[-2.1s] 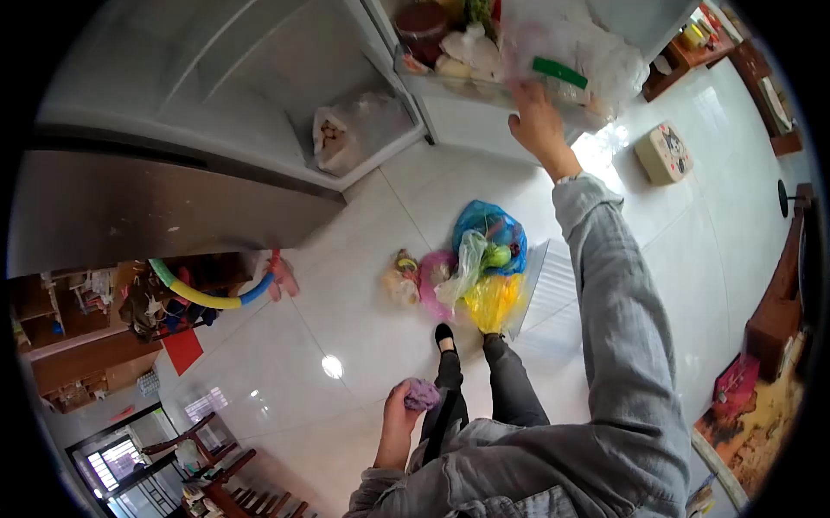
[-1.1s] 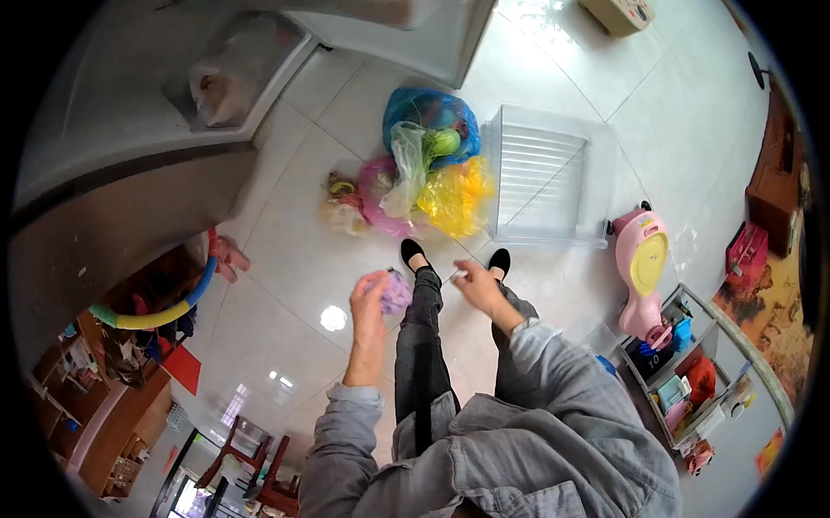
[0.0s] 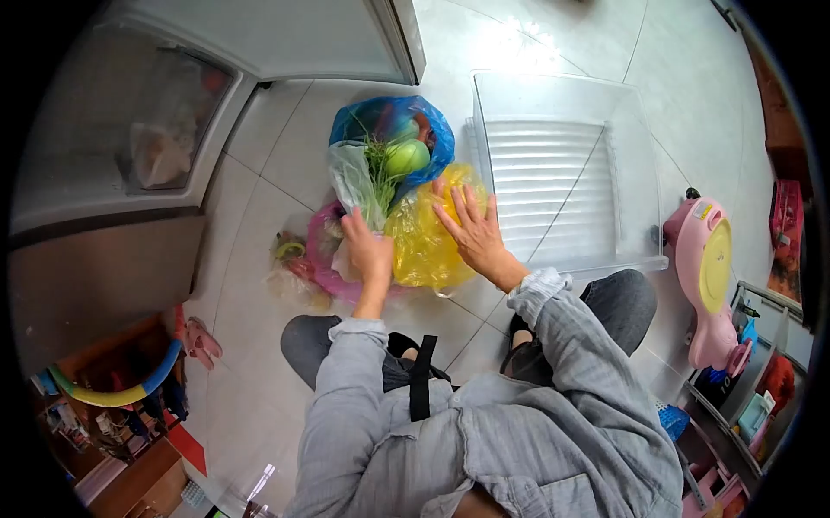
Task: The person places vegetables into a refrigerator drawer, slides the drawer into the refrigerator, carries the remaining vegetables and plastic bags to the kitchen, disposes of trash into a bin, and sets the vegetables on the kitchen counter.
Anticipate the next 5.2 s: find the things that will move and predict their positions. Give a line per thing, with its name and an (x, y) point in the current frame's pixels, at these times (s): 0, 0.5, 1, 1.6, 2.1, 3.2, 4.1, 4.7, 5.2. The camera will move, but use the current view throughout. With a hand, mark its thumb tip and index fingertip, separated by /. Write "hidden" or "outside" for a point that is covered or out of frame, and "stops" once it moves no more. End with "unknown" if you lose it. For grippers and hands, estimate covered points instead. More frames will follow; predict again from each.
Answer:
purple cloth: hidden hidden hidden hidden (325, 272) (326, 190) (559, 160) (566, 226) (435, 318)
yellow plastic bag: (433, 233) (424, 234) (547, 209) (586, 223) (602, 232) stops
blue bag of vegetables: (393, 139) (393, 139) (393, 139) (393, 139) (393, 139) (383, 165) (599, 154) (592, 166) (618, 164)
white bag of green onions: (362, 184) (362, 184) (362, 184) (361, 196) (295, 233) (300, 252) stops
left hand: (387, 236)/(358, 207) (441, 239)/(417, 218) (527, 222)/(527, 197) (390, 236)/(356, 223) (312, 249)/(304, 244) (312, 164)/(312, 166) (568, 113)/(568, 113) (562, 196)/(556, 180) (430, 299)/(406, 264)
right hand: (461, 236)/(438, 203) (427, 228)/(426, 226) (570, 182)/(557, 173) (609, 214)/(609, 211) (465, 184)/(461, 147) (434, 126)/(427, 120) (714, 131)/(713, 121) (667, 145)/(668, 136) (528, 194)/(526, 171)

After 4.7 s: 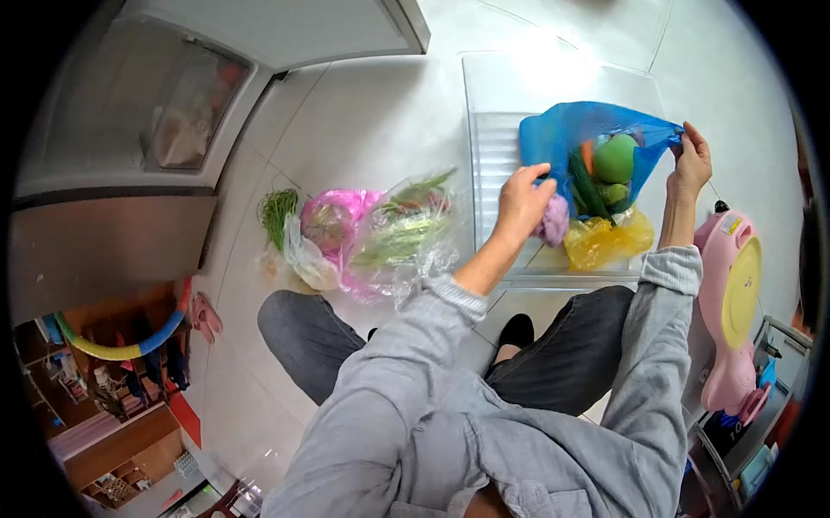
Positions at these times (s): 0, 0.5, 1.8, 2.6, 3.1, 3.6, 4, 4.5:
purple cloth: (554, 220) (405, 313) (369, 274) (541, 236) (344, 255) (312, 276) (364, 290) (332, 269)
blue bag of vegetables: (599, 158) (632, 159) stops
clear bag of green vegetables: (405, 236) (405, 236) (382, 217) (537, 143) (493, 178) stops
pink plastic bag: (340, 229) (340, 229) (340, 229) (340, 229) (340, 229) (340, 229) (327, 238) (319, 224)
green cabbage: (328, 223) (328, 223) (328, 223) (328, 223) (328, 223) (328, 223) (328, 223) (403, 231)
white bag of green onions: (293, 237) (293, 237) (293, 237) (293, 237) (293, 237) (274, 240) (301, 237) (301, 237)
left hand: (548, 183)/(544, 166) (403, 292)/(380, 252) (353, 254)/(353, 248) (526, 205)/(522, 197) (326, 246)/(305, 252) (296, 271)/(290, 274) (356, 263)/(337, 240) (336, 230)/(341, 223)
right hand: (684, 132)/(685, 122) (487, 170)/(481, 142) (415, 143)/(409, 144) (582, 65)/(569, 51) (491, 104)/(487, 71) (358, 229)/(357, 204) (395, 242)/(399, 243) (350, 186)/(353, 171)

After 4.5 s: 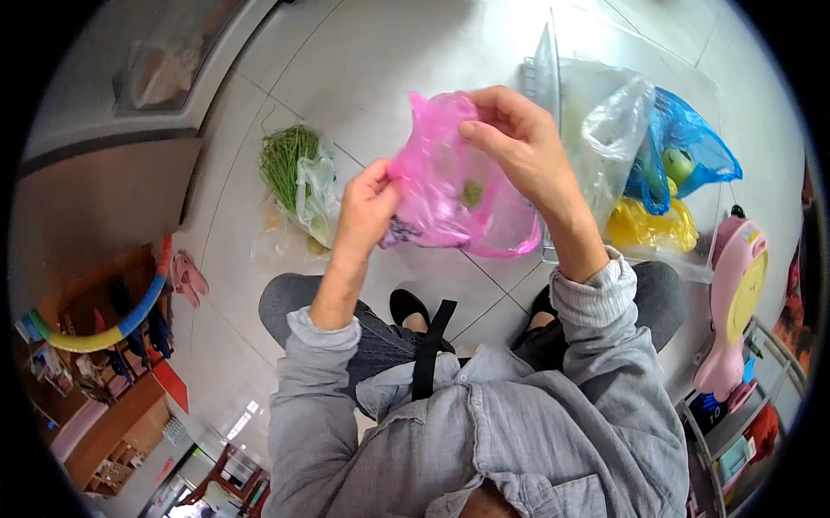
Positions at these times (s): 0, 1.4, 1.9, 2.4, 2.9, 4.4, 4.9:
purple cloth: (397, 232) (418, 218) (417, 230) (503, 150) (517, 243) (435, 253) (367, 206)
pink plastic bag: (454, 179) (438, 170) (452, 184) (576, 159) (604, 199) (483, 127) (489, 240)
green cabbage: (464, 185) (460, 189) (468, 189) (627, 215) (721, 171) (672, 136) (672, 136)
white bag of green onions: (301, 181) (301, 181) (301, 181) (301, 181) (301, 181) (301, 181) (320, 164)
left hand: (405, 180)/(410, 171) (415, 179)/(389, 161) (400, 178)/(427, 208) (479, 94)/(504, 109) (511, 189)/(518, 201) (422, 204)/(429, 186) (352, 186)/(299, 203)
right hand: (465, 126)/(462, 106) (439, 194)/(455, 163) (465, 183)/(470, 153) (696, 227)/(646, 178) (761, 201)/(737, 165) (497, 189)/(488, 121) (489, 223)/(485, 203)

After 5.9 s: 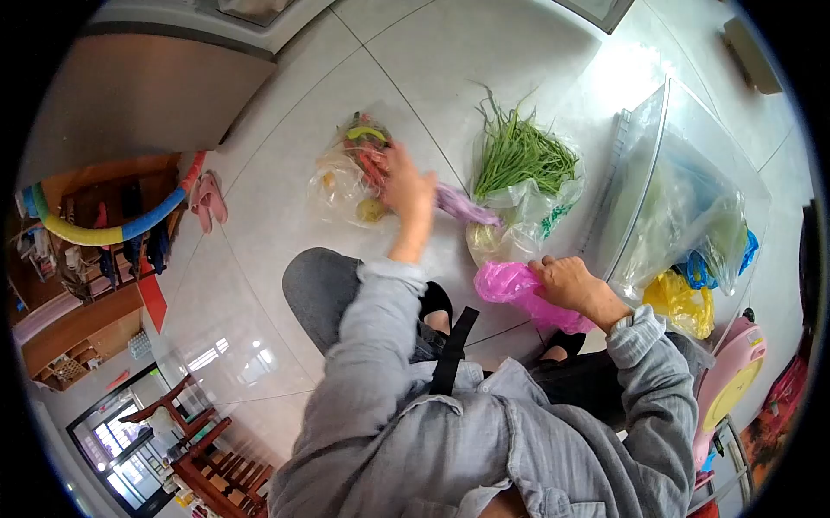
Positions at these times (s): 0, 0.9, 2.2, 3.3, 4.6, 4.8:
purple cloth: (460, 205) (407, 175) (786, 322) (752, 259) (531, 217) (534, 239)
green cabbage: (722, 233) (722, 233) (722, 233) (750, 242) (738, 224) (738, 224)
clear bag of chili peppers: (354, 172) (393, 177) (737, 226) (693, 165) (683, 171) (683, 171)
left hand: (430, 173)/(396, 145) (360, 169)/(361, 171) (741, 209)/(734, 205) (688, 188)/(687, 180) (504, 219)/(468, 198) (504, 220)/(490, 217)
right hand: (541, 283)/(539, 270) (542, 281)/(543, 259) (719, 269)/(711, 270) (745, 201)/(755, 191) (674, 243)/(685, 219) (652, 244)/(662, 219)

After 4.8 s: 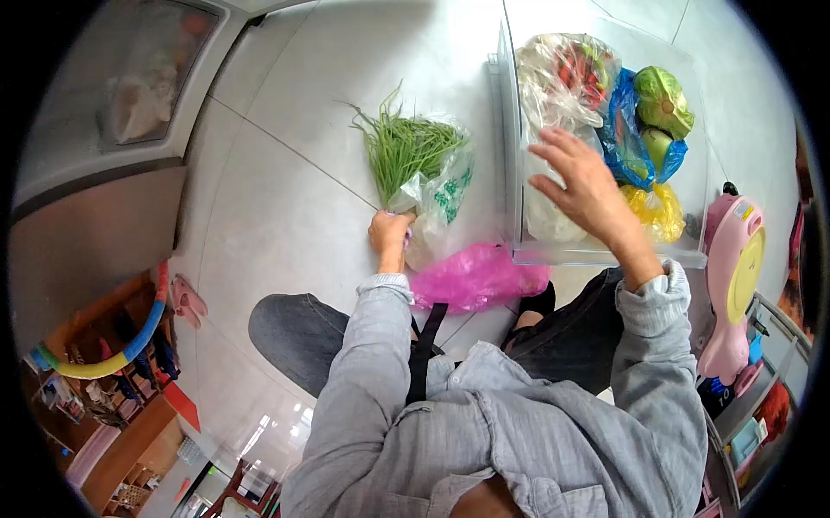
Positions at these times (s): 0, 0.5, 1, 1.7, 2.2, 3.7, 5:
purple cloth: (407, 236) (394, 237) (394, 241) (354, 246) stops
white bag of green onions: (418, 168) (398, 164) (433, 173) (445, 184) (428, 190) (441, 193) (442, 198)
small bunch of green onions: hidden hidden hidden hidden hidden (334, 199) (392, 196)
left hand: (413, 219)/(402, 221) (404, 206)/(389, 194) (410, 239)/(399, 213) (426, 227)/(412, 214) (401, 216)/(392, 210) (349, 199)/(349, 196) (402, 227)/(396, 210)
right hand: (539, 178)/(539, 147) (448, 230)/(425, 195) (449, 258)/(443, 252) (421, 292)/(414, 278) (435, 240)/(434, 227) (451, 226)/(456, 218) (409, 193)/(409, 184)

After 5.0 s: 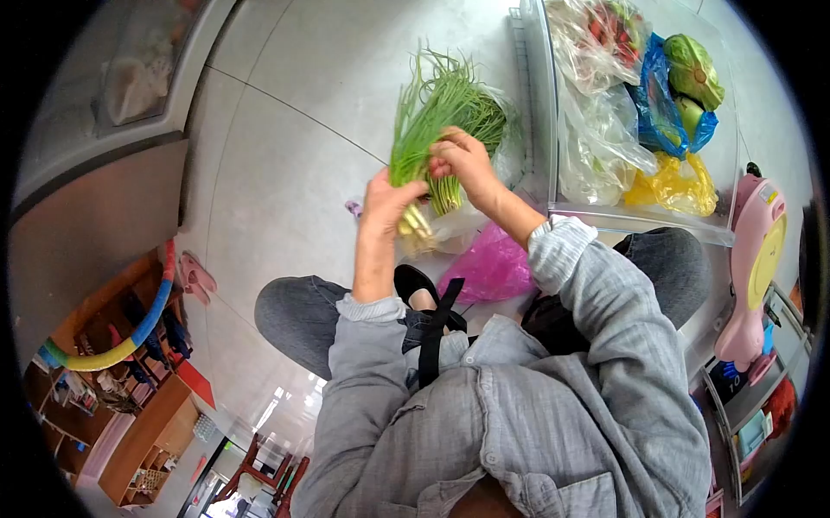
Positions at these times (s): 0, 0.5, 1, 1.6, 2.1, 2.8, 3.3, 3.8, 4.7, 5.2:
white bag of green onions: (469, 153) (465, 156) (452, 146) (445, 150) (484, 135) (516, 131) (442, 158) (471, 156) (466, 164) (456, 186)
small bunch of green onions: (415, 149) (285, 178) (303, 193) stops
left hand: (426, 184)/(418, 167) (304, 187)/(297, 187) (396, 165)/(365, 162) (361, 167)/(360, 165) (392, 149)/(373, 132) (479, 124)/(471, 108) (517, 158)/(512, 144) (383, 148)/(363, 133) (542, 207)/(540, 135) (527, 118)/(536, 124)
right hand: (432, 147)/(432, 137) (444, 237)/(450, 228) (461, 122)/(471, 101) (493, 132)/(505, 129) (556, 112)/(553, 112) (586, 92)/(579, 95) (546, 155)/(539, 141) (553, 145)/(555, 129) (531, 195)/(537, 175) (540, 126)/(530, 113)

